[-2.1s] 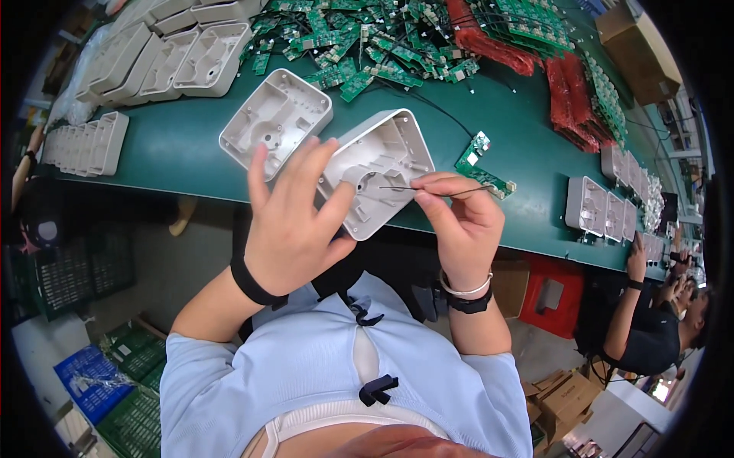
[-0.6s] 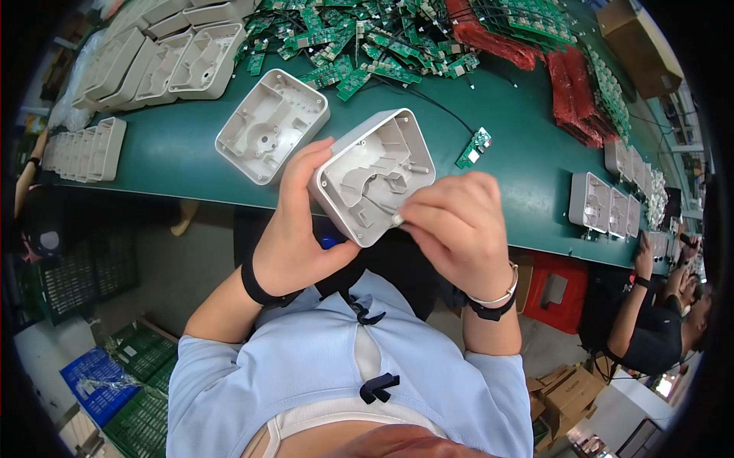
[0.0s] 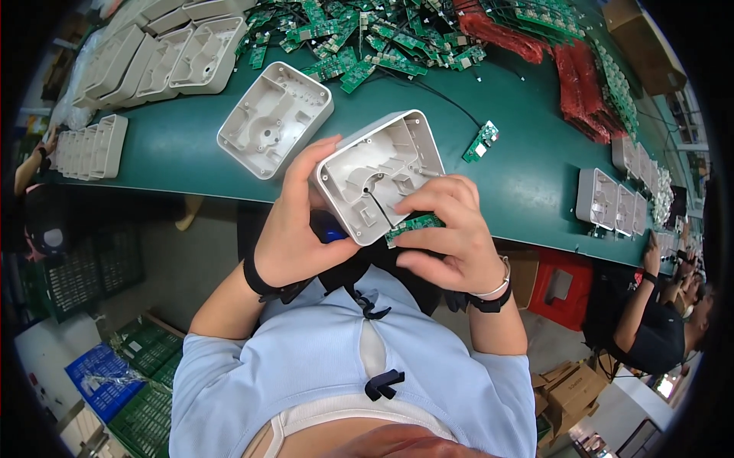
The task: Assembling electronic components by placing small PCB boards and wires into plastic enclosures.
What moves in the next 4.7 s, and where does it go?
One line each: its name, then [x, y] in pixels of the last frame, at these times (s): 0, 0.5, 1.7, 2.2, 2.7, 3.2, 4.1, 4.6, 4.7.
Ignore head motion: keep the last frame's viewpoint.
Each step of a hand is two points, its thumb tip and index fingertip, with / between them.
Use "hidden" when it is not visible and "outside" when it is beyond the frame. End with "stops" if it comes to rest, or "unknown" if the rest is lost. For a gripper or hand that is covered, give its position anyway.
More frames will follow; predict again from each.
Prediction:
white plastic enclosure: [378, 175] [381, 177] [566, 184] stops
white plastic enclosure: [275, 119] [275, 119] [277, 124] [301, 152] [350, 161] [356, 166] [346, 167] stops
green circuit board with black wire: [415, 227] [397, 241] [560, 222] stops
green circuit board with black wire: [481, 141] [481, 141] hidden [482, 137] [448, 141] [415, 151] [376, 217] [369, 225] [368, 222]
left hand: [364, 236]/[335, 143] [367, 241]/[339, 145] [280, 180]/[212, 120] [294, 213]/[225, 136] [349, 225]/[296, 125] [360, 229]/[315, 132] [343, 227]/[297, 134] [340, 234]/[284, 134] [339, 232]/[288, 135]
right hand: [407, 248]/[408, 244] [394, 239]/[390, 222] [421, 116]/[430, 89] [487, 152]/[479, 153] [442, 170]/[441, 155] [363, 196]/[367, 191] [395, 221]/[388, 203] [370, 239]/[370, 218] [366, 232]/[368, 205]

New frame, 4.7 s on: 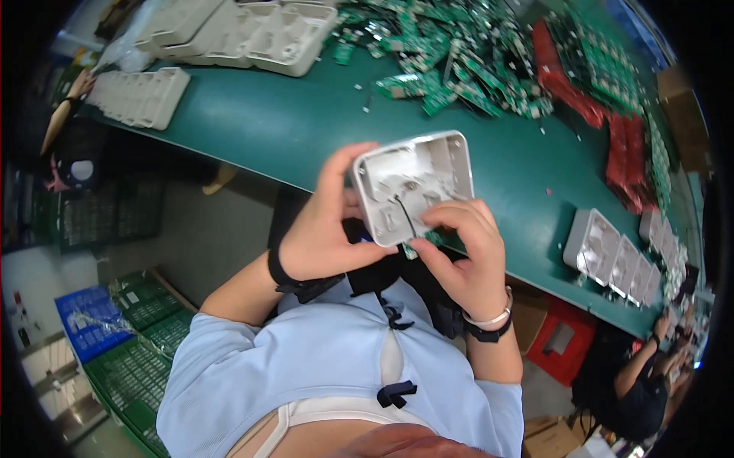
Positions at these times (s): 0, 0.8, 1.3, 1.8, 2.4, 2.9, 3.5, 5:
white plastic enclosure: [413, 187] [532, 223] [558, 234] [596, 251] [602, 253] stops
white plastic enclosure: [292, 37] [292, 37] [281, 40] [320, 153] [354, 155] [362, 161] [433, 190] [431, 200]
white plastic enclosure: [243, 32] [243, 32] [253, 60] [268, 101] [294, 109] [297, 109] [298, 117] [298, 117]
green circuit board with black wire: [422, 243] [509, 269] [531, 268] [582, 284] [589, 286] stops
green circuit board with black wire: hidden hidden hidden hidden hidden [491, 136] [539, 195] [467, 187]
left hand: [390, 245]/[365, 142] [272, 72]/[246, 31] [262, 68]/[235, 50] [289, 210]/[261, 164] [338, 216]/[310, 171] [345, 222]/[325, 181] [390, 237]/[396, 166] [393, 251]/[391, 151]
right hand: [415, 251]/[424, 227] [514, 270]/[514, 255] [536, 270]/[537, 259] [589, 286]/[588, 277] [483, 132]/[486, 120] [519, 163]/[514, 164] [541, 210]/[544, 198] [467, 215]/[485, 201]

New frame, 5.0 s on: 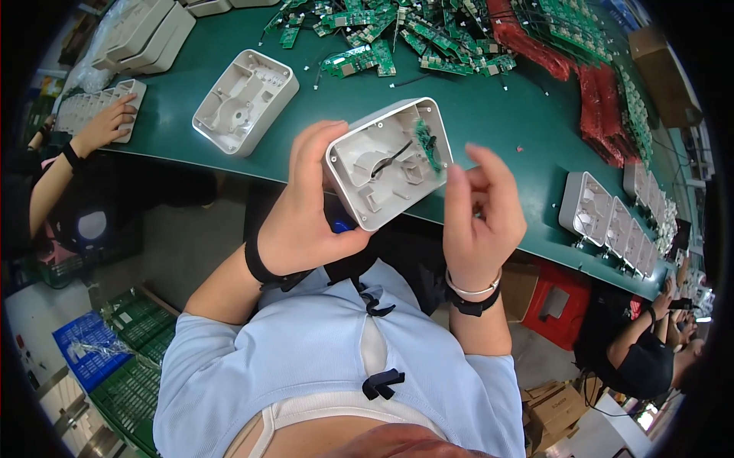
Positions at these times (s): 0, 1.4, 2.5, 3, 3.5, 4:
white plastic enclosure: [388, 163] [389, 158] [580, 197] [594, 201] stops
white plastic enclosure: [244, 102] [244, 102] [243, 108] [348, 161] [351, 155] [337, 149]
green circuit board with black wire: [428, 145] [410, 213] [568, 231] [576, 232] [586, 234] [586, 234]
left hand: [361, 226]/[343, 120] [368, 220]/[344, 118] [242, 158]/[197, 98] [315, 224]/[284, 112] [326, 219]/[301, 117] [314, 218]/[279, 110]
right hand: [434, 177]/[451, 160] [407, 230]/[405, 218] [572, 234]/[573, 225] [548, 181]/[554, 158] [464, 87]/[462, 82] [501, 88]/[497, 74]

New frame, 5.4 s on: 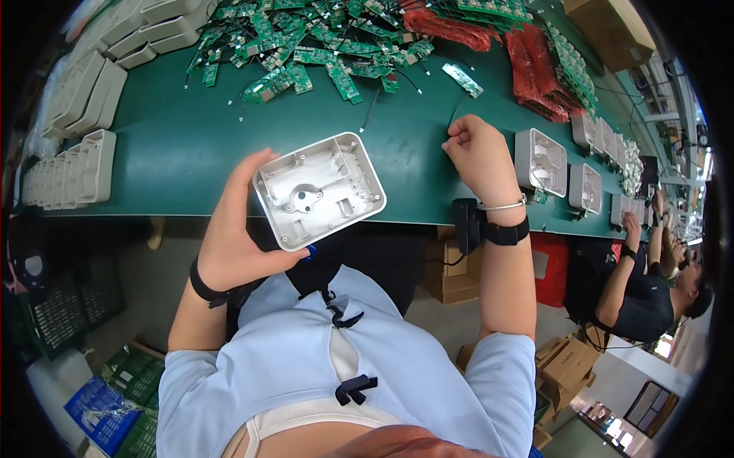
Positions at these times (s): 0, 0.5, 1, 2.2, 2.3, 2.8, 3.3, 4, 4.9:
white plastic enclosure: [319, 190] [320, 187] [333, 186] [325, 187] [324, 186] [323, 192] [323, 187] [410, 176] [525, 162]
white plastic enclosure: hidden hidden hidden hidden hidden hidden hidden [62, 98] [79, 93]
green circuit board with black wire: [462, 80] [457, 126] [397, 166] [373, 158] [374, 160] [350, 245] [354, 233] [406, 238] [517, 199]
left hand: [298, 250]/[268, 152] [303, 243]/[266, 141] [325, 246]/[288, 144] [319, 250]/[276, 147] [319, 252]/[274, 147] [325, 252]/[281, 151] [320, 249]/[274, 145] [191, 159]/[154, 98] [74, 108]/[60, 109]
right hand: [447, 140]/[454, 135] [447, 164]/[440, 156] [351, 203]/[350, 196] [383, 173]/[393, 157] [384, 177]/[394, 159] [361, 256]/[352, 237] [349, 244]/[347, 227] [428, 230]/[426, 223] [511, 196]/[512, 188]

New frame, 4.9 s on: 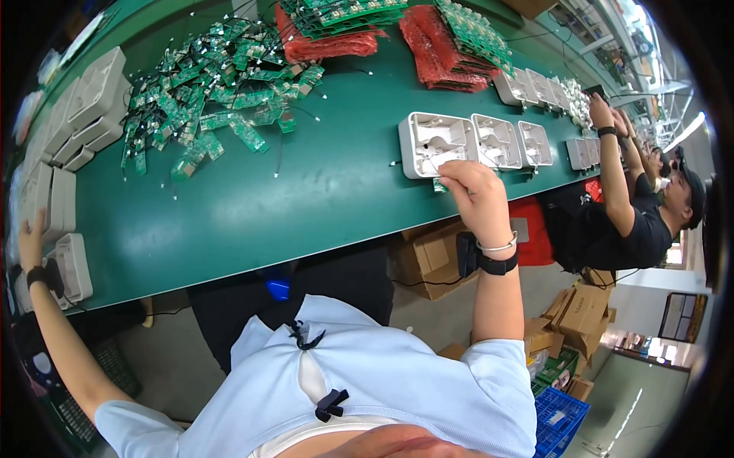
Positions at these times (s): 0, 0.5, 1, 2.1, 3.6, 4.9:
white plastic enclosure: [438, 145] [485, 146] [479, 149] stops
white plastic enclosure: [39, 200] [31, 223] [184, 269] [199, 251] [304, 239] [306, 235]
white plastic enclosure: [13, 227] hidden [123, 241] [132, 233] [143, 231] [143, 231]
green circuit board with black wire: [440, 184] [494, 180] [485, 183] stops
green circuit board with black wire: hidden hidden hidden [359, 134] [366, 217] [333, 206]
left hand: [39, 216]/[27, 219] [37, 262]/[20, 254] [216, 311]/[174, 286] [226, 289]/[182, 265] [312, 279]/[264, 206] [309, 285]/[259, 199]
right hand: [443, 180]/[442, 172] [501, 176]/[498, 167] [288, 147]/[281, 106] [415, 122]/[404, 114] [325, 251]/[317, 247] [346, 207]/[358, 199]

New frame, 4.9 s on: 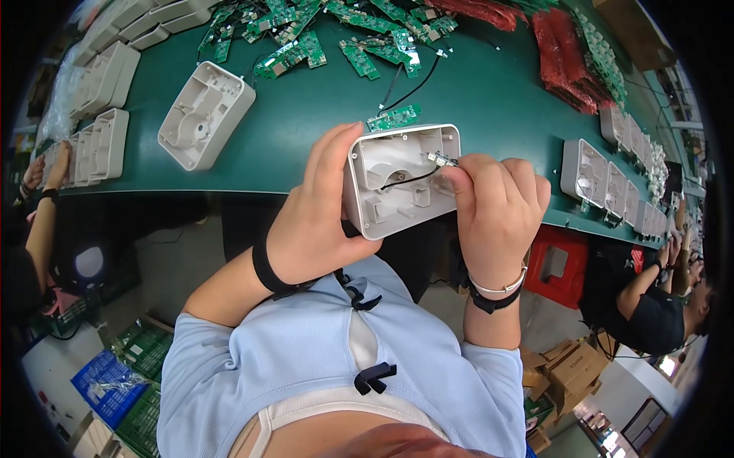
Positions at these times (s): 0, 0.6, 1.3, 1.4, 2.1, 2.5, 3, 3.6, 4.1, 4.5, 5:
white plastic enclosure: [403, 180] [399, 178] [396, 177] [396, 177] [432, 187] [539, 157] [543, 153] stops
white plastic enclosure: [206, 116] [206, 116] [206, 116] [206, 116] [206, 116] [206, 116] [204, 116] [307, 142] [341, 146] stops
green circuit board with black wire: [445, 161] [422, 221] [404, 235] [396, 239] [435, 249] [540, 202] [537, 198] [531, 190] stops
green circuit board with black wire: [393, 117] [393, 117] [393, 117] [393, 117] [393, 117] [393, 117] [393, 117] [461, 108] [469, 135] [413, 151] [401, 129]
left hand: [373, 234]/[360, 123] [374, 234]/[351, 126] [372, 231]/[348, 127] [372, 231]/[347, 130] [366, 253]/[338, 138] [202, 176]/[140, 132] [209, 164]/[150, 124] [300, 203]/[239, 113] [331, 204]/[284, 105] [337, 208]/[285, 105] [339, 211]/[285, 107]
right hand: [446, 169]/[464, 166] [421, 228]/[426, 208] [410, 237]/[414, 217] [407, 233]/[409, 211] [447, 244]/[439, 230] [550, 197]/[545, 187] [497, 161]/[490, 120] [480, 128]/[463, 121] [391, 167]/[390, 159] [361, 186]/[349, 176] [387, 176]/[395, 156]

